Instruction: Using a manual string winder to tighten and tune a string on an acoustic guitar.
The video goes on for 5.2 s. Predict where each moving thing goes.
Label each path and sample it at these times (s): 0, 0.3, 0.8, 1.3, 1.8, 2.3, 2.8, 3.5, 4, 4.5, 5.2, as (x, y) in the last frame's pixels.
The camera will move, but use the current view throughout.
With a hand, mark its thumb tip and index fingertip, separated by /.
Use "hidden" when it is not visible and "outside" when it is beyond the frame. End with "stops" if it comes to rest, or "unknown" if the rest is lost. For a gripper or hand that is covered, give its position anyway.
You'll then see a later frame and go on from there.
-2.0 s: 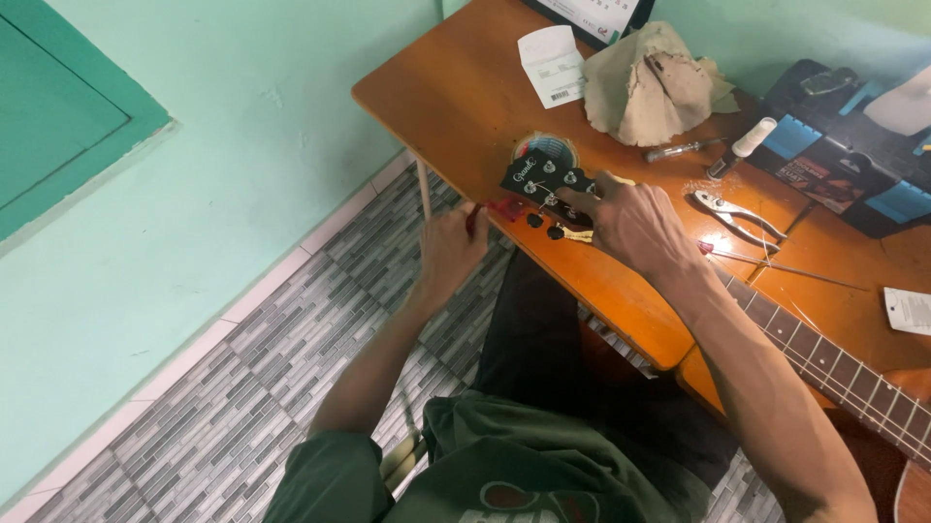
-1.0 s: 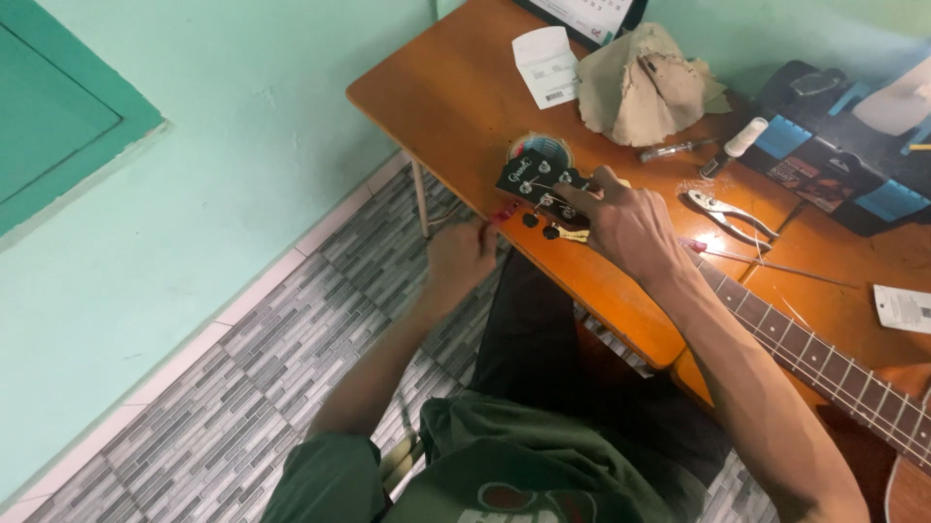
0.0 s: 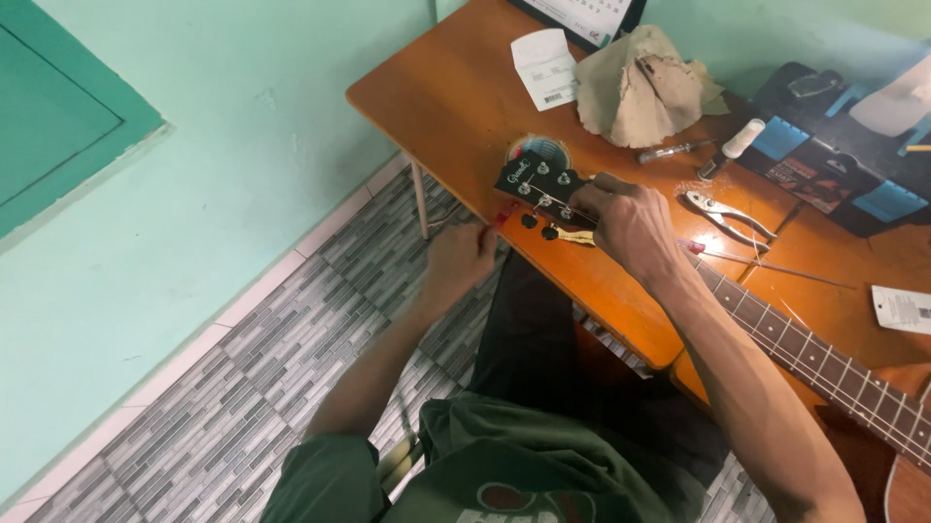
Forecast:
red string winder: (498, 221) (503, 200) (510, 206) (514, 212) (513, 215) (513, 218) (511, 218) (511, 209) (498, 207) (503, 206) (505, 207)
left hand: (494, 228)/(485, 253) (503, 205)/(498, 233) (509, 213)/(498, 235) (516, 223)/(504, 245) (517, 233)/(503, 252) (518, 236)/(506, 257) (515, 236)/(503, 256) (511, 217)/(500, 244) (485, 207)/(478, 234) stops
right hand: (601, 205)/(575, 206) (605, 207)/(577, 207) (606, 211)/(576, 205) (608, 211)/(575, 204) (608, 212)/(576, 204) (608, 210)/(577, 206) (608, 212)/(577, 204) (606, 212)/(577, 203) (613, 222)/(589, 216) (653, 230)/(645, 225) (637, 232)/(645, 215)

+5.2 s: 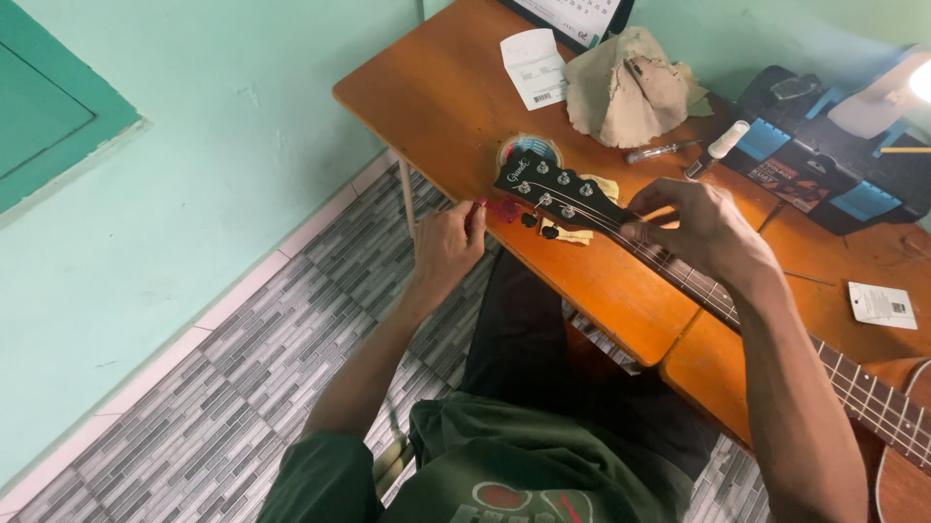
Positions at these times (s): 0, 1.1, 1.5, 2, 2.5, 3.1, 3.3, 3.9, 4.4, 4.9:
left hand: (482, 209)/(474, 234) (505, 235)/(492, 258) (494, 229)/(481, 253) (494, 230)/(479, 255) (489, 229)/(479, 252) (498, 236)/(484, 257) (501, 221)/(492, 246) (508, 232)/(497, 253) (479, 222)/(469, 242) (488, 203)/(482, 229)
right hand: (627, 233)/(634, 217) (594, 234)/(560, 195) (596, 232)/(559, 193) (599, 234)/(558, 193) (598, 233)/(558, 194) (599, 233)/(558, 193) (597, 234)/(560, 193) (596, 236)/(568, 185) stops

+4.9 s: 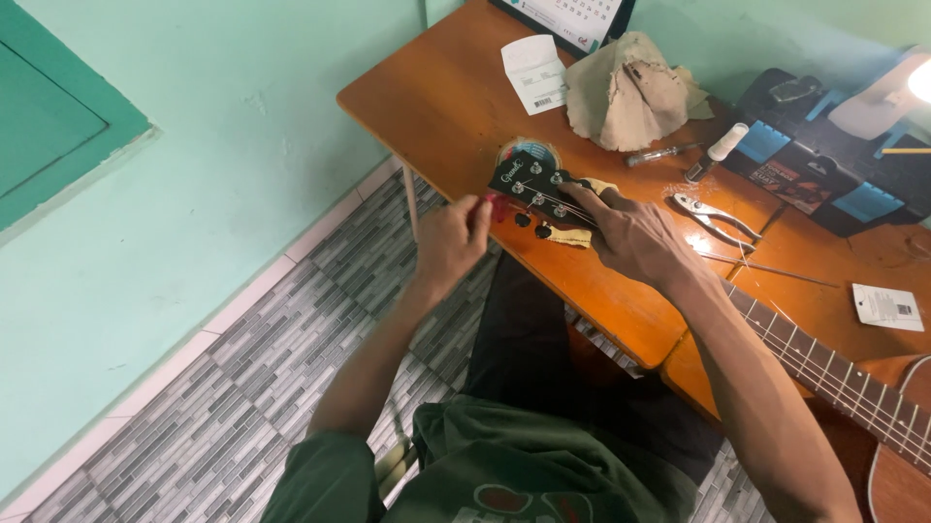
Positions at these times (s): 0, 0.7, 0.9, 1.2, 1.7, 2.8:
red string winder: (496, 206) (492, 217) (499, 219) (504, 222) (497, 208) (536, 245)
left hand: (489, 207)/(483, 233) (490, 232)/(478, 249) (499, 240)/(485, 259) (507, 240)/(492, 265) (493, 215)/(489, 247) (524, 250)/(524, 269)
right hand: (594, 237)/(568, 188) (613, 255)/(621, 230) (614, 256)/(626, 236) (616, 256)/(630, 231) (617, 261)/(635, 218) (600, 268)/(630, 189)

